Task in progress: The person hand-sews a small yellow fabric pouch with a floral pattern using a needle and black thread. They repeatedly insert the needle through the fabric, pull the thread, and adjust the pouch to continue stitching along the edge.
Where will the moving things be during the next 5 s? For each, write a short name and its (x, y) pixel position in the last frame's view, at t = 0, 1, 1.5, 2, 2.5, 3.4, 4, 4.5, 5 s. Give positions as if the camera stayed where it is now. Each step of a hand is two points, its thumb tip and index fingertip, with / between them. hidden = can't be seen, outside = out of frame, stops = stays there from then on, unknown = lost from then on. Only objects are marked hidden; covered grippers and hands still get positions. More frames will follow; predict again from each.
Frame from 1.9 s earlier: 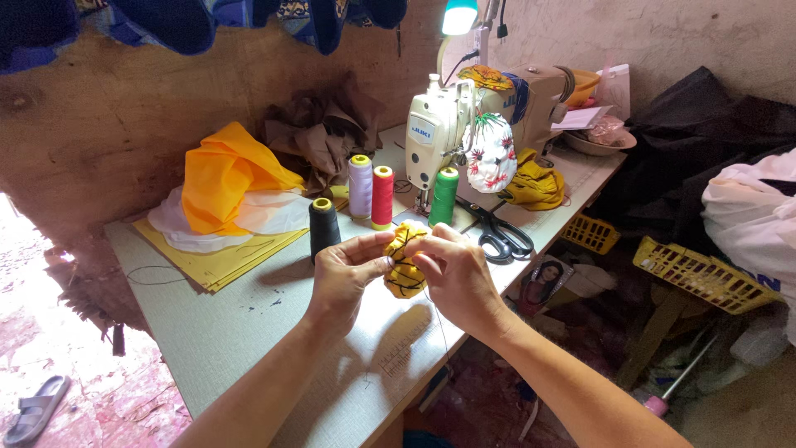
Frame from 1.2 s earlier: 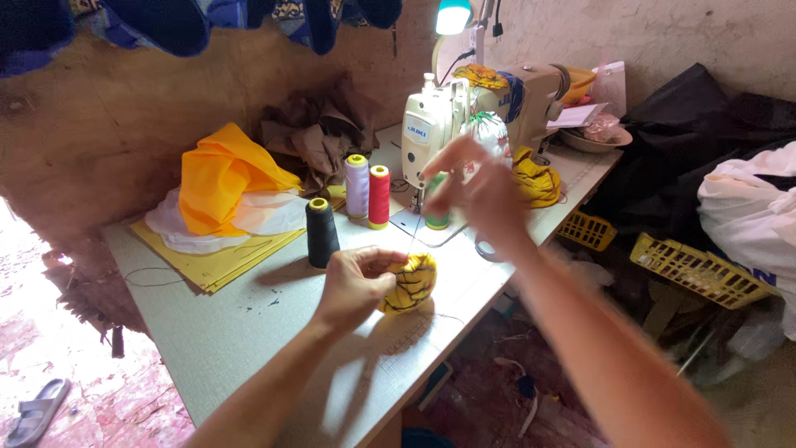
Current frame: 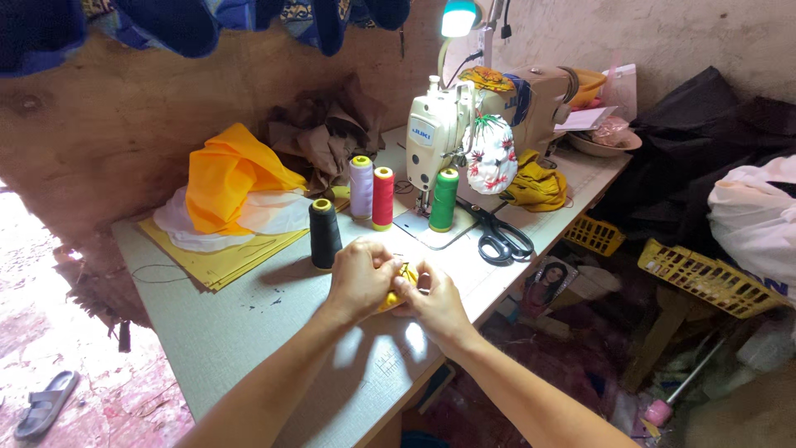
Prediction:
small yellow floral fabric pouch: (396, 294) (388, 295) (392, 299) (377, 297) (360, 295) (401, 288) (404, 284) (415, 294) (407, 289)
needle with black thread: (400, 266) (422, 274) (401, 269) (382, 261) (365, 248) (375, 276) (390, 260) (407, 264) (391, 267)
left hand: (398, 261)/(391, 263) (395, 270)/(416, 255) (401, 281)/(396, 277) (380, 252)/(369, 274) (365, 236)/(352, 263) (370, 275)/(353, 286) (378, 253)/(377, 236) (407, 268)/(414, 258) (378, 242)/(382, 246)
right hand: (398, 278)/(399, 279) (426, 281)/(419, 279) (411, 273)/(404, 261) (417, 312)/(387, 286) (379, 288)/(375, 286) (412, 281)/(408, 276) (415, 281)/(411, 281) (415, 264)/(416, 264) (417, 275)/(414, 276)

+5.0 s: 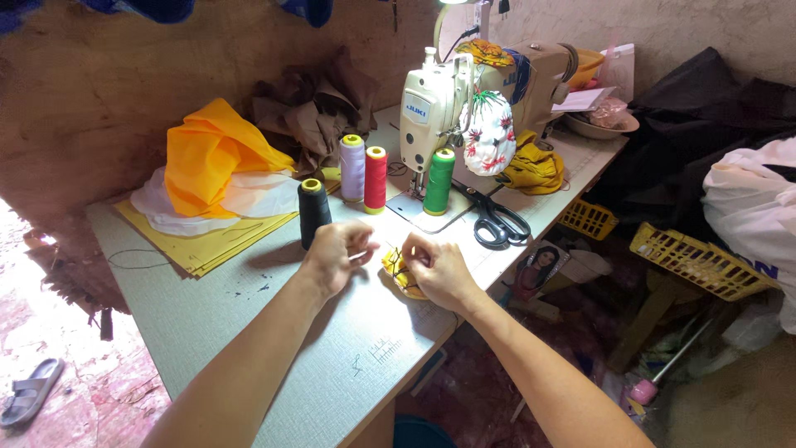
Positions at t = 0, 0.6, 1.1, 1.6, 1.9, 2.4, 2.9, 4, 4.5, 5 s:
small yellow floral fabric pouch: (400, 273) (409, 276) (404, 271) (414, 277) (415, 276) (407, 274) (417, 275) stops
needle with black thread: (383, 250) (399, 249) (390, 243) (392, 244) (406, 250) (381, 241) (389, 239) (387, 238) (377, 252) (384, 240)
left hand: (370, 224)/(374, 228) (402, 253)/(407, 237) (364, 217)/(373, 216) (401, 242)/(406, 230) (411, 257)/(410, 239) (356, 218)/(363, 202) (399, 244)/(403, 227) (398, 244)/(394, 220) (349, 214)/(347, 226) (389, 242)/(383, 216)

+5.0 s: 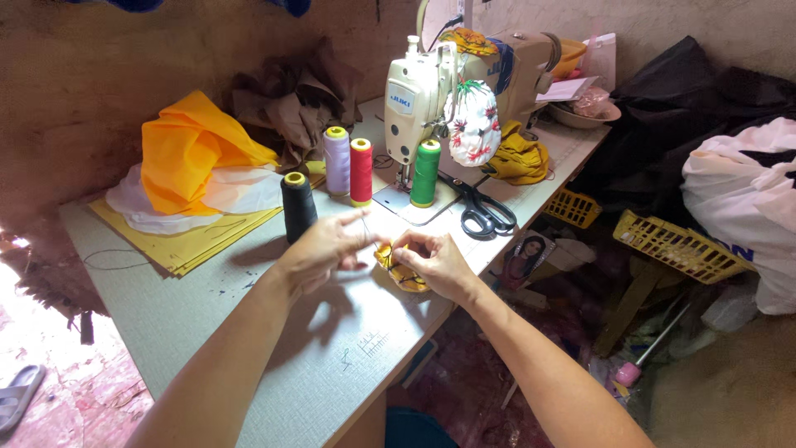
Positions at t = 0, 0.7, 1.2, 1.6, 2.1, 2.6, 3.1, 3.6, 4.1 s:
needle with black thread: (369, 234) (369, 231) (388, 239) (376, 241) (370, 232) (377, 241) (371, 232) (390, 247) (360, 227)
left hand: (374, 235)/(368, 210) (325, 196)/(337, 184) (381, 236)/(388, 221) (365, 227)/(349, 241) (354, 206)/(363, 196) (365, 229)/(348, 236) (357, 216)/(357, 200) (381, 256)/(366, 256) (342, 205)/(348, 184)
right hand: (396, 254)/(391, 254) (399, 248)/(393, 248) (402, 239)/(398, 239) (401, 241)/(398, 244) (396, 248)/(392, 252) (402, 239)/(399, 243) (395, 249)/(389, 252) (402, 241)/(398, 243) (395, 258)/(388, 259)

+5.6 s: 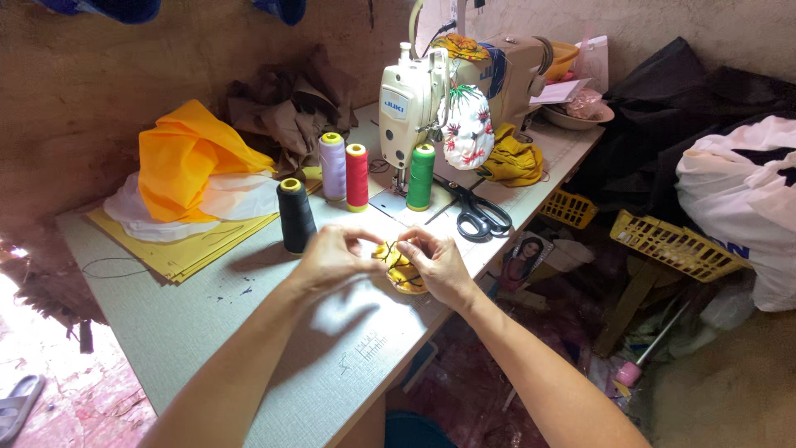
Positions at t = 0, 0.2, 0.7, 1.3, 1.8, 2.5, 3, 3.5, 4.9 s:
needle with black thread: (389, 249) (364, 242) (368, 239) (362, 230) (393, 248) (383, 240) (369, 236) (390, 238) (379, 232)
left hand: (376, 267)/(372, 249) (336, 202)/(322, 223) (374, 251)/(380, 226) (322, 202)/(334, 185) (386, 263)/(381, 246) (386, 255)/(391, 228) (333, 201)/(346, 202) (360, 254)/(389, 224) (369, 228)/(371, 209)

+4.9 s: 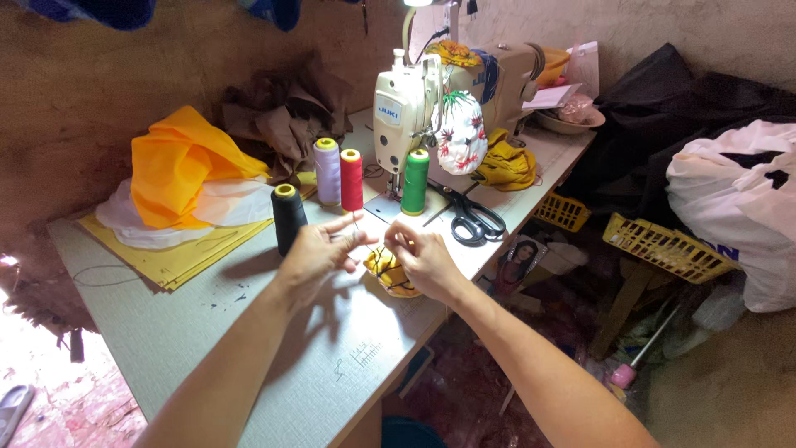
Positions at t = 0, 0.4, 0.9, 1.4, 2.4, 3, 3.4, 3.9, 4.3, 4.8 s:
needle with black thread: (372, 235) (365, 230) (367, 234) (354, 230) (357, 229) (378, 231) (371, 234) (378, 236) (371, 236) (371, 236)
left hand: (362, 231)/(364, 212) (336, 210)/(335, 194) (370, 242)/(370, 234) (324, 209)/(325, 185) (324, 203)/(330, 183) (368, 241)/(372, 221) (319, 202)/(331, 200) (359, 232)/(366, 217) (351, 224)/(346, 229) (354, 228)/(357, 203)
right hand: (388, 243)/(391, 244) (374, 230)/(375, 236) (379, 224)/(379, 229) (371, 241)/(370, 247) (374, 241)/(374, 246) (385, 232)/(382, 235) (381, 236)/(379, 238) (384, 233)/(383, 238) (384, 233)/(383, 238) (381, 240)/(379, 245)

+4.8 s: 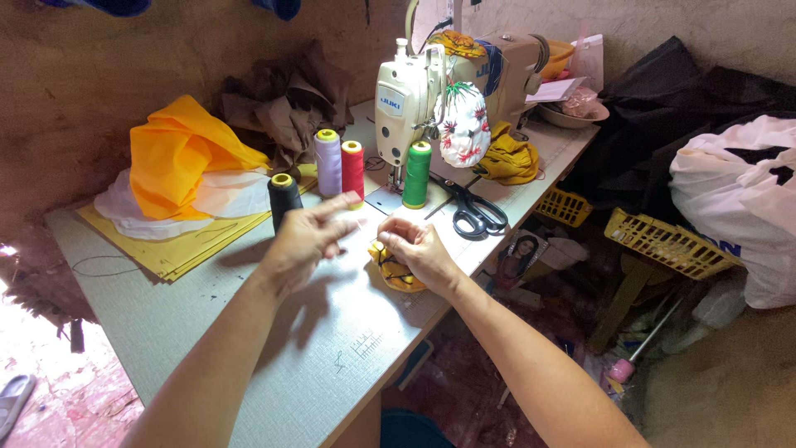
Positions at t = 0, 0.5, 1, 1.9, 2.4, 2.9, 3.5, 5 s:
needle with black thread: (371, 233) (370, 233) (365, 230) (358, 235) (367, 235) (364, 233) (374, 246) (353, 228)
left hand: (354, 225)/(357, 200) (335, 209)/(347, 207) (351, 238)/(365, 207) (339, 212)/(336, 231) (345, 218)/(352, 204) (321, 200)/(331, 207) (373, 258)/(368, 242) (314, 198)/(330, 179)

